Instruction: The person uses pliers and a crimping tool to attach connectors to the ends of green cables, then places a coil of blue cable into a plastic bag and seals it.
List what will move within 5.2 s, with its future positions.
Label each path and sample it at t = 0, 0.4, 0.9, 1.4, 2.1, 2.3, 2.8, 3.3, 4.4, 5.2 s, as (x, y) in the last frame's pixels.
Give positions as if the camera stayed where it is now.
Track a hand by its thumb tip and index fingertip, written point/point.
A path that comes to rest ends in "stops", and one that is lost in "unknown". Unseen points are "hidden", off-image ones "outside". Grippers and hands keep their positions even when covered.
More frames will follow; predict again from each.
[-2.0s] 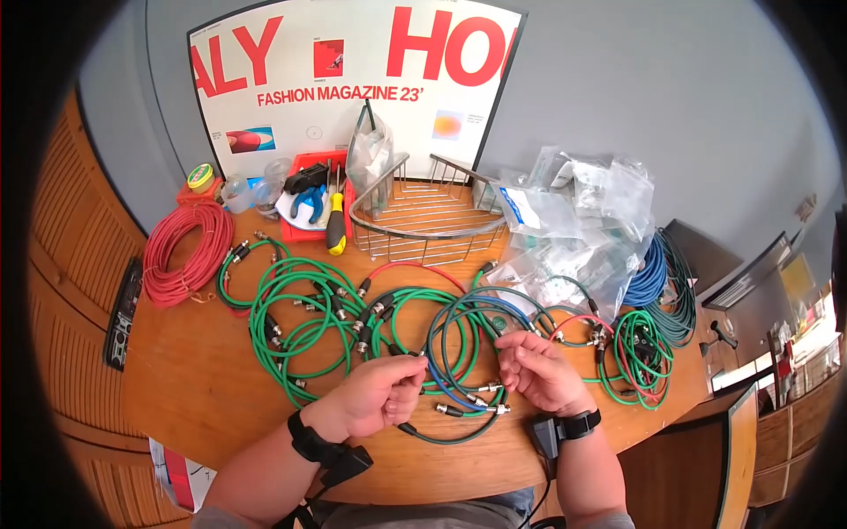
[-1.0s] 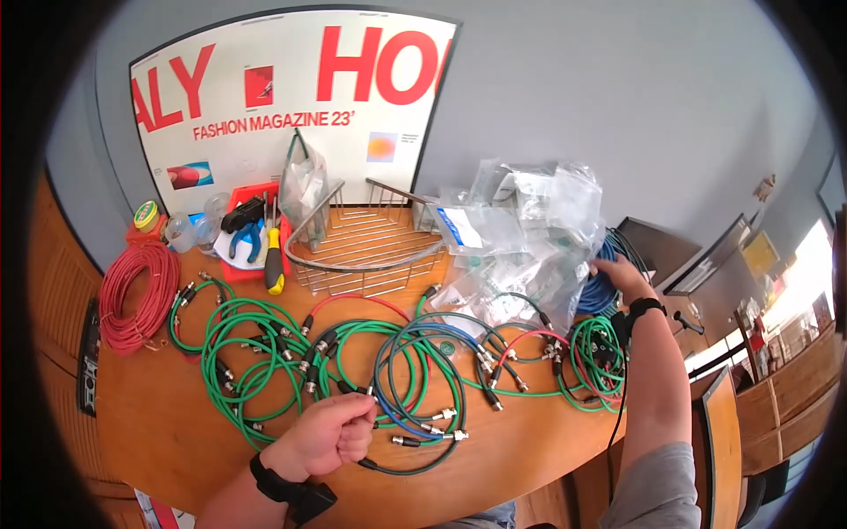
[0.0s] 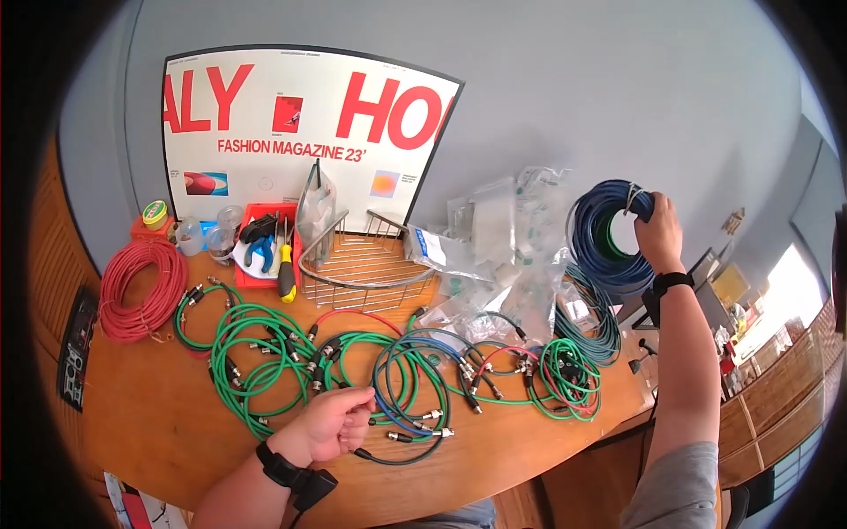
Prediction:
blue cable coil: (614, 238) (623, 251) (384, 418) (479, 388) (445, 409) (465, 434) (443, 412) (440, 424) stops
large green cable coil: (606, 238) (625, 271) (401, 433) (339, 376) (300, 351) (296, 349) (293, 348) (320, 386) (316, 397) (316, 397)
large clear zip bag: hidden hidden hidden hidden hidden hidden hidden (538, 282) (534, 247) (372, 383)
grey tie string: (633, 196) (671, 221) (440, 371) (515, 320) (493, 371) (528, 386) (480, 367) (471, 372) stops
left hand: (368, 390)/(365, 409) (367, 389)/(372, 407) (320, 373)/(389, 380) (288, 354)/(346, 348) (214, 328)/(282, 313) (210, 328)/(278, 311) (201, 323)/(265, 305) (267, 335)/(320, 356) (261, 338)/(282, 321) (306, 368)/(318, 335)
right hand: (644, 220)/(652, 198) (667, 240)/(680, 208) (422, 388)/(427, 346) (493, 367)/(484, 338) (480, 387)/(482, 354) (501, 414)/(517, 370) (478, 394)/(481, 358) (575, 277)/(570, 281) (662, 242)/(651, 230) (490, 338)/(470, 312)

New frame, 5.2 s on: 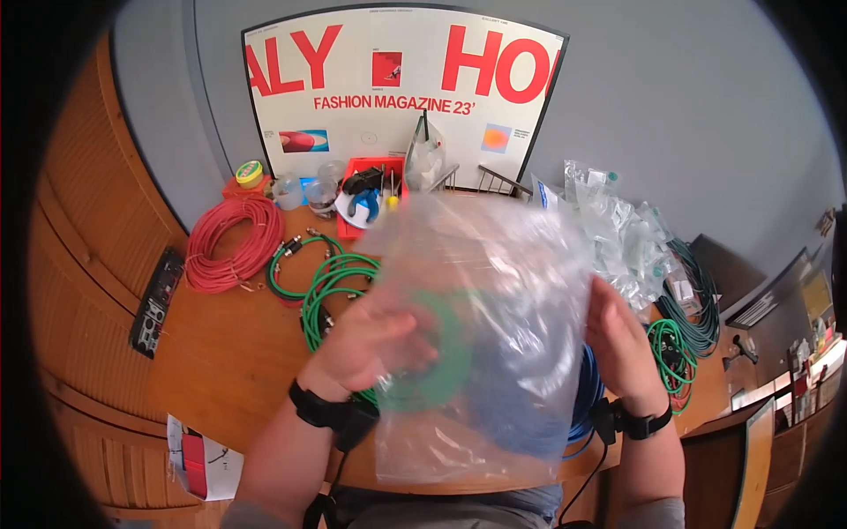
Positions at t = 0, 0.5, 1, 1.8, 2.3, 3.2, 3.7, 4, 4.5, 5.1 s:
blue cable coil: (532, 393) (532, 393) (532, 393) (532, 393) (532, 393) (538, 384) (568, 403) (542, 476) (549, 456) (533, 412)
large clear zip bag: (476, 341) (510, 393) (445, 273) (459, 250) (456, 234) (490, 271) (475, 289) stops
grey tie string: (578, 342) (578, 342) (578, 342) (578, 342) (578, 342) (576, 343) (603, 373) (564, 486) (569, 458) (542, 413)
left hand: (407, 318)/(425, 284) (471, 380)/(487, 356) (367, 279)/(376, 247) (402, 296)/(404, 294) (428, 329)/(451, 293) (442, 356)/(441, 367) (503, 458)/(522, 422) outside/(540, 412) (529, 510)/(546, 423) (512, 451)/(511, 372)
right hand: (609, 302)/(587, 273) (491, 278)/(499, 278) (552, 282)/(524, 275) (529, 370)/(531, 343) (470, 332)/(461, 312) (578, 375)/(599, 342) (613, 407)/(634, 370) (585, 467)/(620, 451) (592, 434)/(622, 404) (556, 465)/(576, 437)

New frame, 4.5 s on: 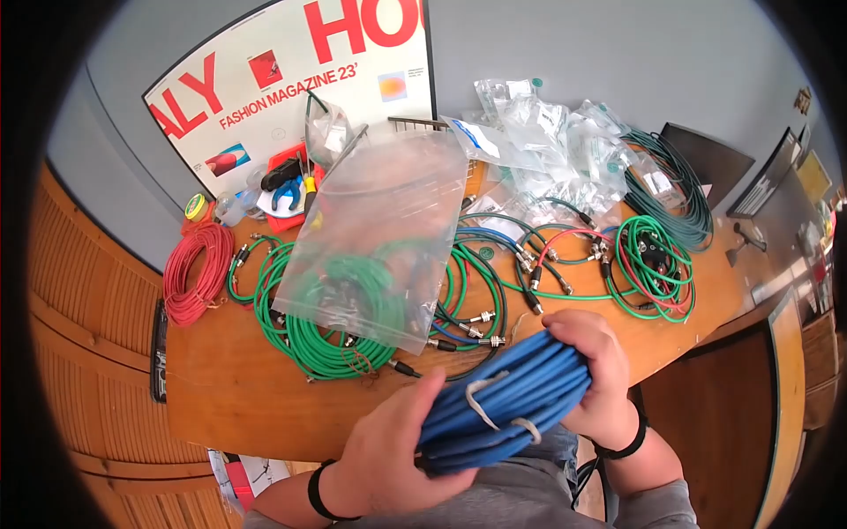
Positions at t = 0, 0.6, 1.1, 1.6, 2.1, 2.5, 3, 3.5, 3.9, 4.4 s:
blue cable coil: (500, 403) (475, 354) (467, 351) (478, 356) (522, 394) (527, 414) (520, 413) (494, 386) (485, 377) (484, 379)
grey tie string: (496, 407) (462, 355) (453, 352) (555, 364) (590, 470) (528, 409) (510, 429) (471, 393) (460, 378) (463, 366)
left hand: (477, 471)/(444, 368) (443, 403)/(414, 315) (436, 396)/(402, 295) (443, 410)/(433, 298) (481, 464)/(511, 350) (483, 494)/(520, 411) (475, 491)/(489, 401) (464, 464)/(458, 371) (456, 448)/(438, 350) (421, 390)/(438, 377)
right hand: (538, 372)/(558, 330) (499, 415)/(514, 379) (461, 409)/(458, 389) (660, 388)/(627, 389) outside/(666, 503) (513, 313)/(515, 298) (491, 371)/(491, 356) (483, 441)/(483, 403) (484, 422)/(472, 417) (487, 412)/(491, 416)

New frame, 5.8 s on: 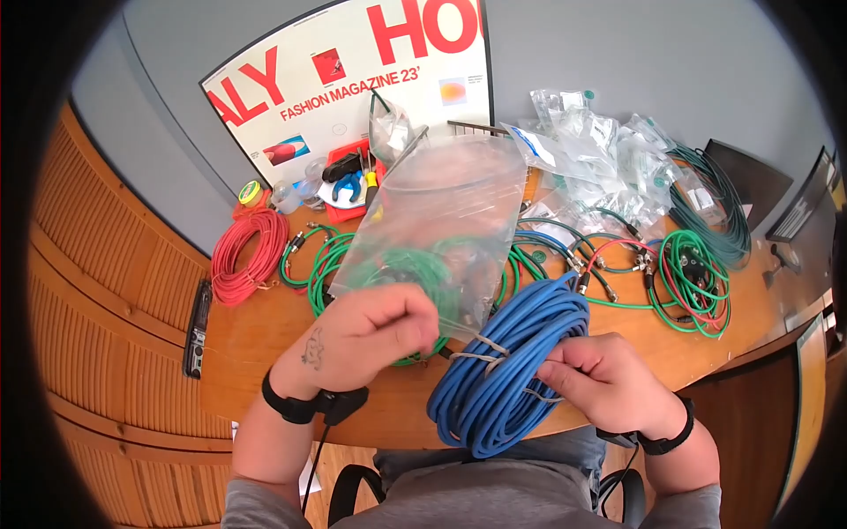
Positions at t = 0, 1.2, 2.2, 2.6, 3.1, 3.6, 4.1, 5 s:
blue cable coil: (510, 366) (527, 395) (528, 411) (514, 374) (521, 372) stops
grey tie string: (483, 352) (558, 367) (567, 383) (492, 348) (505, 353) (513, 360) (513, 361) (500, 366)
left hand: (437, 351)/(440, 340) (508, 402)/(513, 399) (524, 374)/(545, 359) (504, 368)/(526, 363) (511, 364)/(524, 349) (479, 320)/(494, 313) (529, 357)/(532, 381) unknown
right hand: (545, 374)/(540, 381) (592, 331)/(608, 323) (512, 289)/(526, 242) (543, 386)/(546, 358) (559, 372)/(562, 360) (567, 371)/(567, 359) (576, 369)/(576, 371) (537, 403)/(533, 398)

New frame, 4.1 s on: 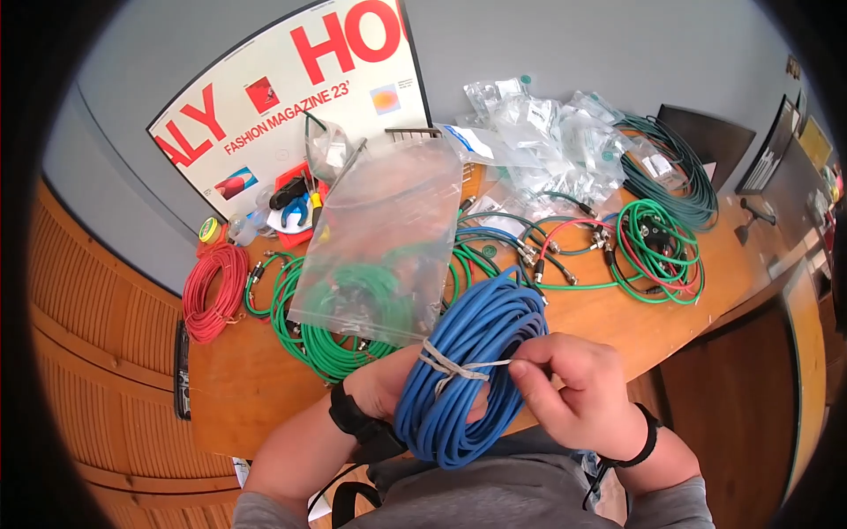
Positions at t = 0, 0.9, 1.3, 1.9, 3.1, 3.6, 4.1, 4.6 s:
blue cable coil: (471, 370) (467, 369) (460, 368) (450, 370) (466, 360) (445, 377) (434, 368) (397, 363)
grey tie string: (457, 365) (445, 372) (430, 376) (422, 372) (479, 365) (445, 377) (436, 353) (393, 339)
right hand: (521, 367)/(520, 369) (489, 405)/(484, 400) (478, 404)/(467, 404) (472, 382)/(466, 394) (480, 423)/(477, 403) (453, 372)/(459, 350) (440, 373)/(447, 361) (396, 368)/(405, 365)

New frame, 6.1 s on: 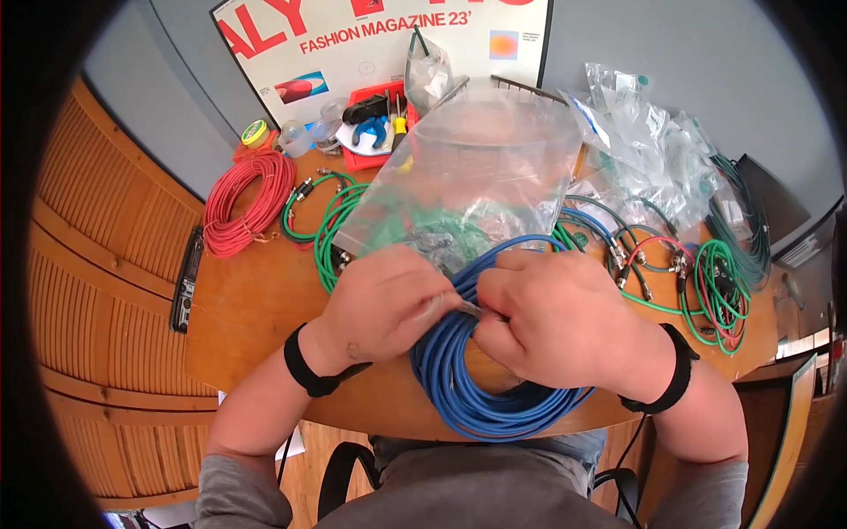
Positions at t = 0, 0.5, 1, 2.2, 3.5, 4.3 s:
blue cable coil: (503, 341) (499, 345) (509, 344) (530, 336) (507, 341) (591, 464)
grey tie string: (470, 309) (474, 313) (488, 304) (475, 309) (447, 311) (532, 466)
left hand: (444, 301)/(446, 287) (467, 287)/(476, 284) (473, 314)/(492, 294) (457, 299)/(467, 292) (461, 391)/(422, 319) (536, 518)/(538, 433)
right hand: (498, 320)/(511, 314) (508, 333)/(521, 327) (505, 315)/(499, 289) (510, 336)/(509, 325) (549, 338)/(577, 271) (604, 412)/(599, 399)

